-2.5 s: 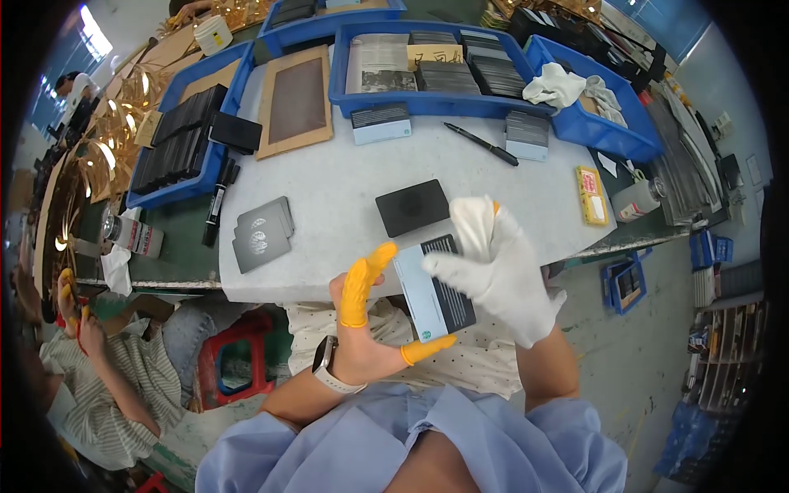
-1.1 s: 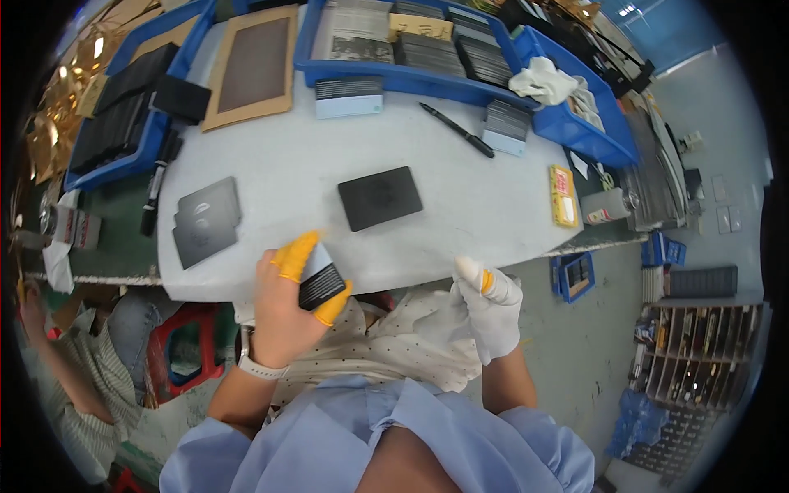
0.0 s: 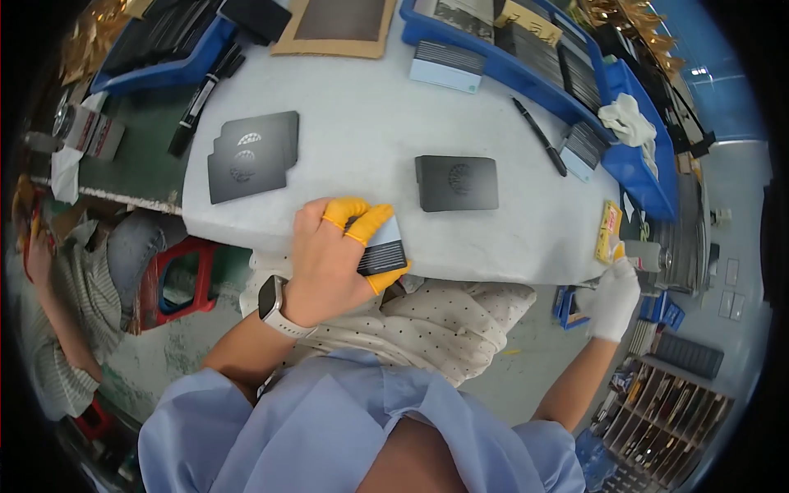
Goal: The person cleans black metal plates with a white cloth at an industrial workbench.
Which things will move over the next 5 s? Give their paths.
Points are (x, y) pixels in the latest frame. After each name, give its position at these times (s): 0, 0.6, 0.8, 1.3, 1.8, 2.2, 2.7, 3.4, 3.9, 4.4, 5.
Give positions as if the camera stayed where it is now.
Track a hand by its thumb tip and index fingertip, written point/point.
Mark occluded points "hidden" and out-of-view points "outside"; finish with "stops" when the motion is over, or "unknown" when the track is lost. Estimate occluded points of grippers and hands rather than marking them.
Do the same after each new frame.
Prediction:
black metal plate with emblem and blue-black back: (381, 248) (382, 245) (381, 243) (381, 245) (393, 276) (423, 316) (423, 348) (405, 321) (415, 306) (435, 286) (428, 278)
white cleaning cloth: (594, 290) (430, 260) (425, 252) (424, 257) (474, 250) (450, 277) (509, 274) (517, 266) (488, 277) (502, 272) (502, 267)
left hand: (384, 253)/(377, 200) (380, 254)/(375, 192) (379, 253)/(373, 194) (378, 254)/(372, 191) (392, 290)/(383, 210) (417, 324)/(420, 257) (446, 364)/(428, 266) (394, 258)/(439, 293) (392, 247)/(432, 282) (421, 335)/(399, 250) (407, 313)/(395, 255)
right hand: (601, 267)/(602, 245) (434, 265)/(410, 234) (431, 260)/(404, 224) (431, 268)/(409, 233) (437, 252)/(467, 203) (419, 294)/(455, 230) (493, 251)/(516, 220) (505, 239)/(513, 218) (453, 279)/(471, 233) (483, 254)/(507, 225) (462, 256)/(498, 225)

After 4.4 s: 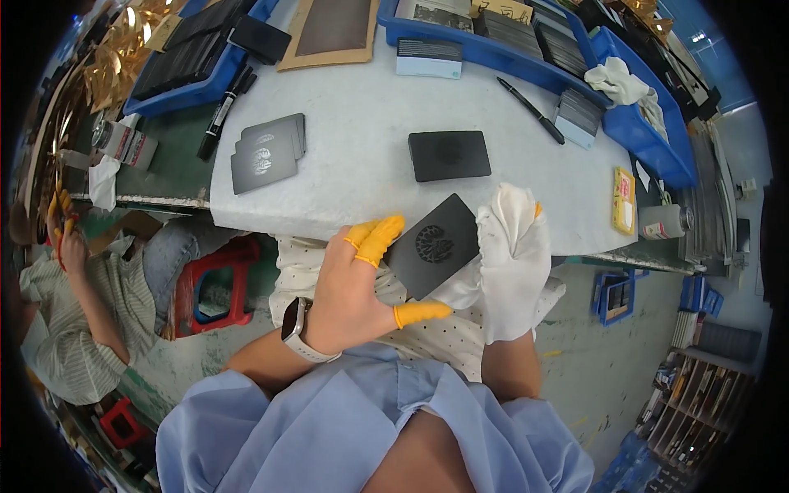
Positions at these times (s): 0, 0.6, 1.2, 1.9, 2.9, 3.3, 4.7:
black metal plate with emblem and blue-black back: (433, 245) (425, 238) (403, 230) (348, 199) (337, 189) (324, 182) (321, 188)
white cleaning cloth: (499, 228) (498, 222) (485, 218) (495, 235) (367, 206) (340, 196) (345, 192)
left hand: (427, 300)/(392, 209) (410, 277)/(392, 218) (388, 268)/(365, 208) (329, 236)/(312, 171) (314, 230)/(281, 160) (314, 228)/(264, 153) (314, 227)/(264, 150)
right hand: (477, 211)/(498, 183) (455, 213)/(490, 183) (465, 190)/(480, 173) (465, 223)/(484, 197) (352, 223)/(351, 188) (331, 209)/(326, 173) (324, 195)/(330, 170)

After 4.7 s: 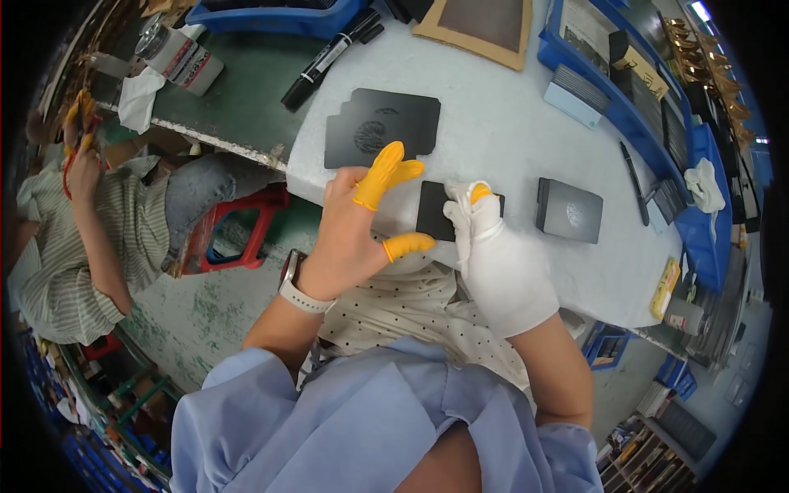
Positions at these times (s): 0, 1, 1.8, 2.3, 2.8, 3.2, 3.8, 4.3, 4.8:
black metal plate with emblem and blue-black back: (451, 212) (442, 208) (447, 214) (512, 279) (492, 240) (448, 68) outside stops
white cleaning cloth: (467, 219) (527, 292) (557, 325) (628, 297) (607, 293) (586, 285) (590, 294) (593, 296) (597, 296)
left hand: (417, 242)/(393, 139) (409, 238)/(407, 157) (428, 262)/(416, 158) (495, 343)/(528, 249) (504, 331)/(532, 228) (560, 112)/(572, 28) (559, 175)/(585, 125) (550, 239)/(563, 173) (546, 233)/(550, 174)
right hand: (443, 214)/(455, 186) (489, 287)/(508, 254) (566, 292)/(579, 276) (663, 281)/(660, 261) (628, 253)/(636, 240) (622, 240)/(626, 232) (627, 248)/(632, 238) (626, 253)/(638, 247) (632, 256)/(638, 248)

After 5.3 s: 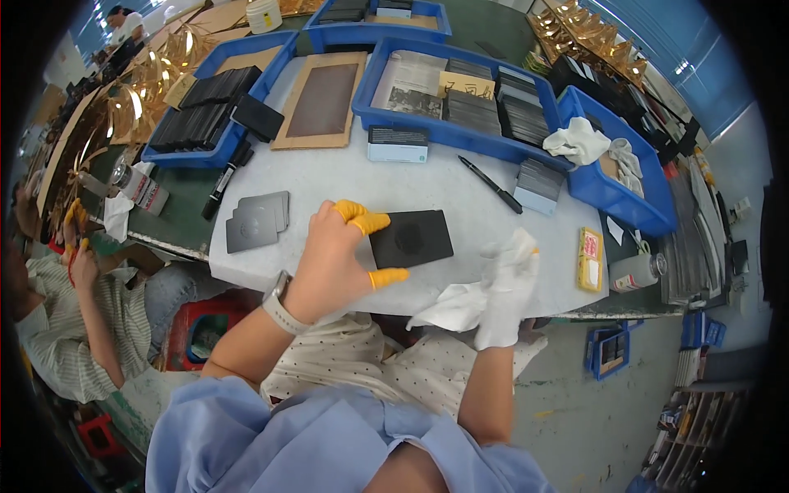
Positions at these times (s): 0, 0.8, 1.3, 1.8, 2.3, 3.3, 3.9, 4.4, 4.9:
black metal plate with emblem: (408, 238) (433, 314) (441, 321) (440, 320) (426, 311) (293, 257) (244, 222) (248, 226) (256, 223)
white cleaning cloth: (475, 293) (468, 274) (491, 298) (491, 288) (476, 278) (487, 290) (489, 286) (487, 285) (481, 289)
left hand: (391, 267)/(376, 219) (414, 338)/(411, 286) (408, 346)/(404, 275) (405, 346)/(393, 272) (396, 341)/(372, 262) (308, 268)/(290, 233) (247, 237)/(225, 191) (250, 251)/(238, 201) (245, 245)/(235, 195)
right hand: (481, 242)/(501, 229) (436, 278)/(453, 266) (470, 278)/(484, 256) (450, 284)/(483, 255) (449, 268)/(464, 249) (507, 234)/(511, 229) (503, 241)/(510, 235) (498, 241)/(508, 235) (494, 246)/(505, 237)

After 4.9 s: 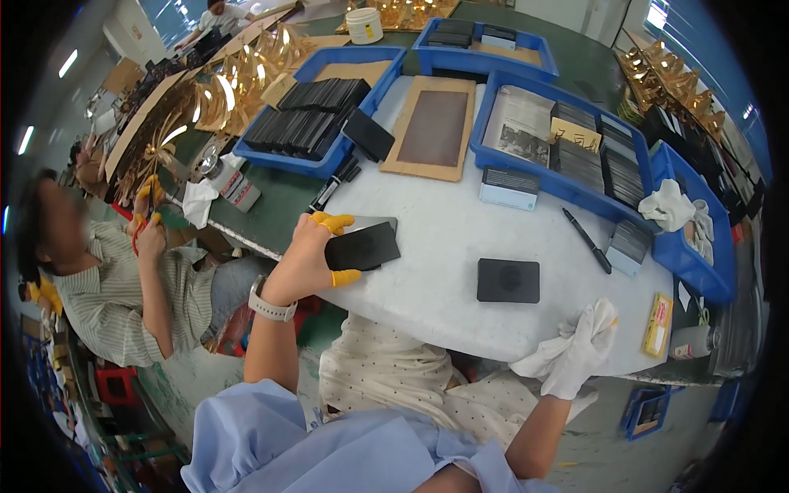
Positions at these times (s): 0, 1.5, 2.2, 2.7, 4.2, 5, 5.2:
black metal plate with emblem: (362, 248) (375, 150) (368, 139) stops
thick black marker: (332, 186) (332, 186) (332, 186) (323, 203) hidden hidden hidden
left hand: (346, 266)/(343, 215) (345, 141)/(357, 132) (420, 299)/(415, 267) (301, 226)/(289, 209) (639, 262)/(661, 233) (483, 301)/(486, 255) (481, 299)/(483, 253)
right hand: (582, 306)/(592, 299) (577, 304)/(583, 296) (587, 307)/(598, 296) (586, 314)/(599, 303) (572, 312)/(575, 308) (590, 311)/(601, 303) (591, 309)/(601, 299)

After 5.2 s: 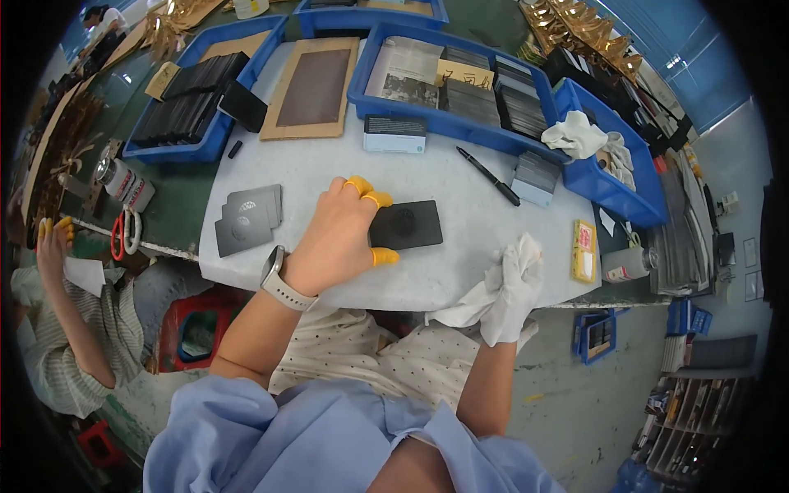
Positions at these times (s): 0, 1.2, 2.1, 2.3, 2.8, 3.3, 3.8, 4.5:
black metal plate with emblem: (406, 224) (433, 334) hidden hidden (422, 340) hidden hidden hidden
white cleaning cloth: (486, 293) (504, 313) (505, 307) (487, 322) (517, 318) (477, 354) (525, 338) (538, 262)
left hand: (378, 249)/(371, 201) (461, 351)/(471, 322) (466, 380)/(453, 343) (450, 385)/(433, 376) (446, 321)/(443, 303) (471, 320)/(476, 293) (536, 310)/(543, 297) (536, 280)/(504, 275)
right hand: (503, 242)/(513, 231) (437, 319)/(492, 288) (483, 287)/(500, 278) (495, 284)/(510, 273) (463, 310)/(502, 294) (547, 370)/(472, 292) (585, 354)/(533, 303) (584, 344)/(502, 281)

